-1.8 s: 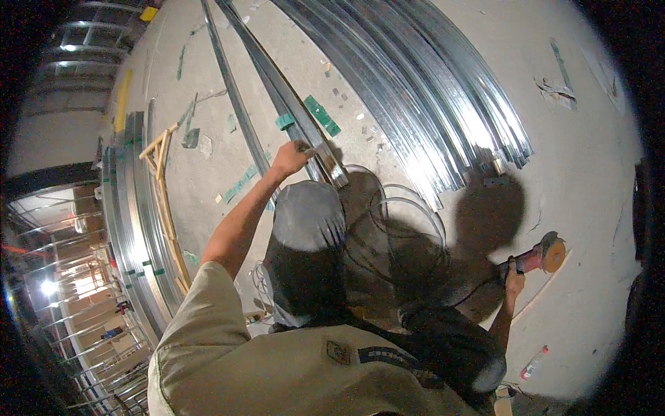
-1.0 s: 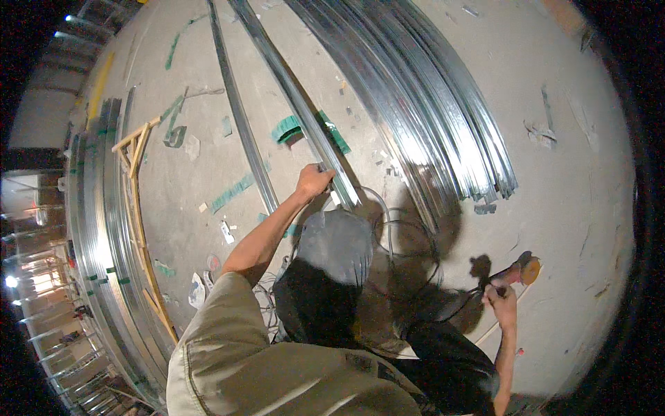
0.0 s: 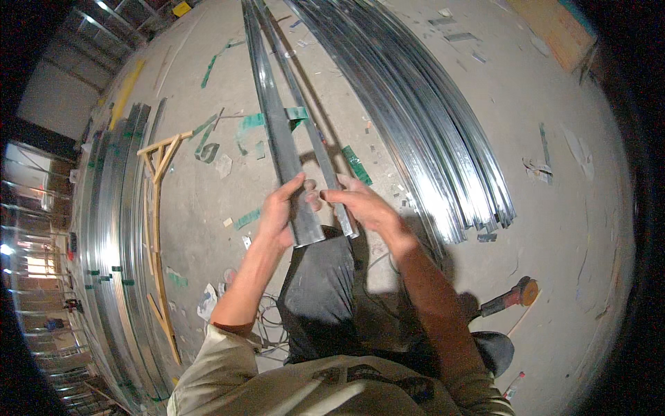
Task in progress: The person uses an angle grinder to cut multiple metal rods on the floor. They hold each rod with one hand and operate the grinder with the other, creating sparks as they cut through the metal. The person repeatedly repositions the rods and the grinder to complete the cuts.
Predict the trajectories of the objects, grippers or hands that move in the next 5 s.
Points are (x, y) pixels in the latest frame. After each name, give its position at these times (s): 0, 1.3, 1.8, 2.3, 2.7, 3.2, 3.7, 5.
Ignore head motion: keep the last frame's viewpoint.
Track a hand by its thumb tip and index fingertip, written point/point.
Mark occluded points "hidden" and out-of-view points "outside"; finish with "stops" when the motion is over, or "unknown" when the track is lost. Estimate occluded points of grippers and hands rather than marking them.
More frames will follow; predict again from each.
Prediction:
long galvanized metal channel: (302, 109) (345, 112) stops
long galvanized metal channel: (273, 112) (331, 108) (319, 112) (327, 115) (326, 107) (340, 135) (342, 158) (319, 112)
strip of green tape: (265, 119) (351, 166) (351, 184) (361, 175) (329, 229) (241, 204) stops
left hand: (296, 176)/(303, 182) (329, 166)/(319, 159) (309, 166)/(308, 168) (349, 164)/(351, 176) (301, 216)/(300, 207) (242, 229)/(235, 231) (283, 210)/(280, 204) (430, 251)/(435, 237)
right hand: (322, 192)/(321, 187) (382, 232)/(391, 218) (389, 239)/(384, 233) (388, 245)/(386, 236) (397, 229)/(403, 213) (387, 242)/(398, 218) (381, 258)/(385, 244) (496, 298)/(487, 306)

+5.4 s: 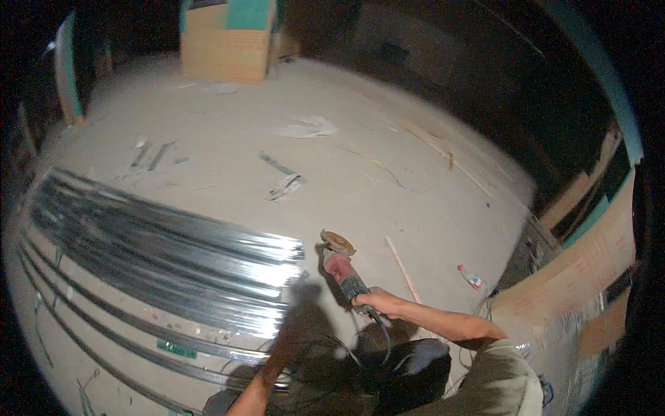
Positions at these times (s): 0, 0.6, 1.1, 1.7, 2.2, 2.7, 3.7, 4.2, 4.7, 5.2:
red angle grinder: (343, 272) (224, 326) (272, 302) (283, 295) (283, 292) (223, 303) (203, 329) (204, 324) (199, 314) (261, 310)
left hand: (313, 332)/(312, 318) (253, 330)/(260, 328) (289, 336)/(292, 323) (299, 333)/(295, 318) (316, 339)/(310, 327) (252, 310)/(263, 307) (256, 336)/(252, 324) (243, 310)/(254, 310) (248, 326)/(252, 317) (306, 341)/(285, 310)
right hand: (353, 302)/(355, 310) (260, 324)/(276, 325) (258, 307)/(259, 304) (284, 300)/(274, 299) (290, 291)/(284, 295) (279, 323)/(269, 305) (268, 346)/(256, 317) (261, 340)/(251, 317) (265, 333)/(257, 315) (265, 300)/(264, 308)

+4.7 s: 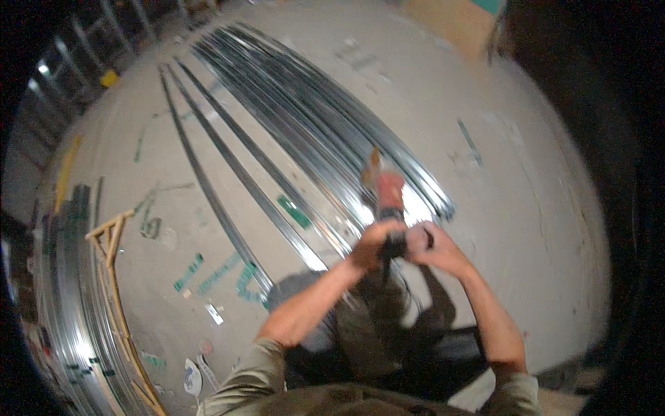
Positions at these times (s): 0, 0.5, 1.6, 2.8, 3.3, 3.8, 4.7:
red angle grinder: (390, 198) (435, 227) (474, 240) (448, 269) (447, 269) stops
long galvanized metal channel: (249, 145) (249, 145) (275, 154) (303, 162) stops
left hand: (402, 236)/(409, 231) (434, 278)/(432, 245) (355, 235)/(342, 233) (342, 178)/(344, 177) stops
right hand: (411, 250)/(411, 233) (427, 226)/(415, 232) (469, 244)/(466, 247) (451, 290)/(463, 264) (447, 286)/(461, 263) stops

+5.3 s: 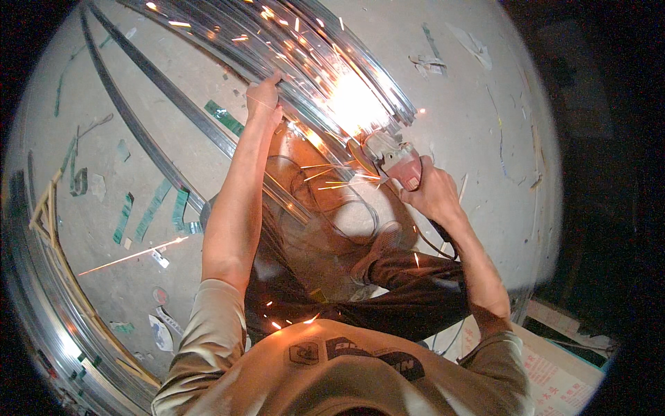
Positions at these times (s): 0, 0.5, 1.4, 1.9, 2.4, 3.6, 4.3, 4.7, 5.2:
red angle grinder: (403, 170) (406, 173) (414, 177) (413, 179) (411, 179) (408, 182) (445, 170) (438, 144) (454, 150)
long galvanized metal channel: (232, 60) (235, 52) (256, 59) (255, 63) (257, 61) (259, 64) (202, 39) (183, 34) (247, 37)
left hand: (277, 71)/(280, 71) (281, 73)/(286, 77) (305, 73)/(286, 78) (304, 74)/(285, 80) (305, 77)/(288, 78) (309, 81)/(283, 87) (272, 64)/(269, 66) (246, 66)/(245, 69) (315, 100)/(296, 92)
right hand: (407, 193)/(423, 167) (412, 197)/(425, 174) (419, 200)/(434, 179) (417, 201)/(432, 181) (413, 202)/(429, 179) (413, 205)/(427, 182) (441, 188)/(451, 172) (431, 162)/(438, 150) (446, 158)/(447, 159)

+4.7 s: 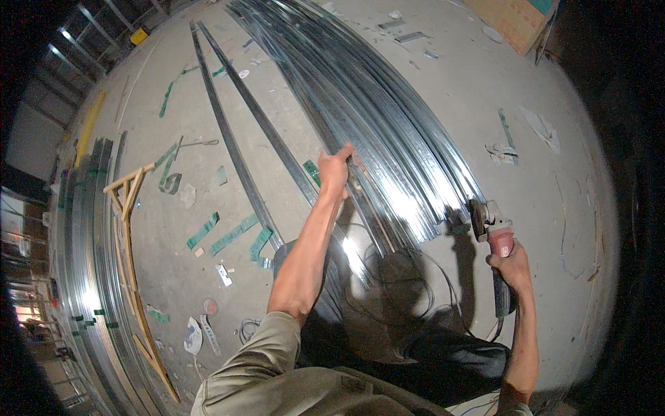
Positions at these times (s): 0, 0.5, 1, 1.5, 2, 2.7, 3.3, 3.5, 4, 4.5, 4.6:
red angle grinder: (501, 242) (513, 249) (514, 255) (509, 251) (499, 251) (480, 264) (475, 260) (475, 259) (474, 258) stops
long galvanized metal channel: (310, 112) (361, 131) (361, 131) (361, 131) (361, 131) hidden hidden hidden hidden hidden hidden
long galvanized metal channel: (267, 127) (267, 127) (304, 159) (294, 133) (333, 122) (359, 139) (356, 140) (358, 142) (360, 143) (358, 145) (357, 147)
left hand: (352, 145)/(350, 147) (404, 186)/(388, 174) (341, 223)/(324, 239) (320, 177)/(322, 177) (361, 145)/(369, 144) (397, 160)/(400, 166) (399, 165)/(399, 169) stops
right hand: (492, 259)/(501, 247) (505, 256)/(506, 257) (509, 260)/(507, 263) (504, 258)/(504, 258) (486, 267)/(494, 254) (477, 282)/(493, 263) (471, 278)/(490, 258) stops

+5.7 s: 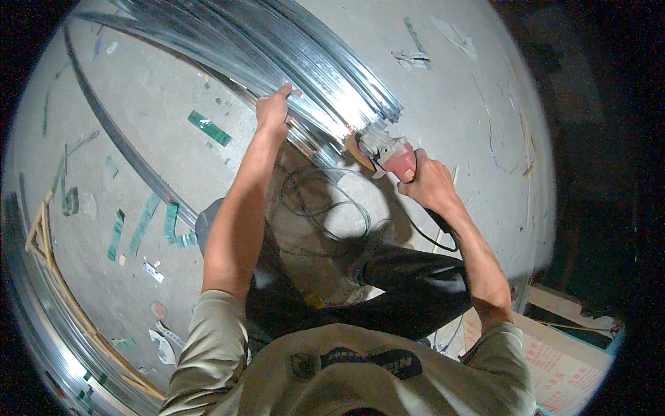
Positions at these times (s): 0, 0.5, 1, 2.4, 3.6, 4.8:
red angle grinder: (399, 163) (410, 167) (408, 167) (403, 168) (414, 177) (424, 167)
long galvanized metal channel: (231, 68) (239, 62) (241, 64) (239, 67) (230, 67) (216, 92)
left hand: (288, 85)/(292, 89) (304, 74)/(303, 87) (310, 76)/(307, 88) (306, 80)/(305, 96) (295, 88)/(283, 96) (200, 207)/(183, 217)
right hand: (406, 188)/(418, 164) (416, 192)/(429, 169) (414, 191)/(427, 168) (408, 190)/(422, 170) (418, 199)/(429, 175) (422, 187)/(426, 171)

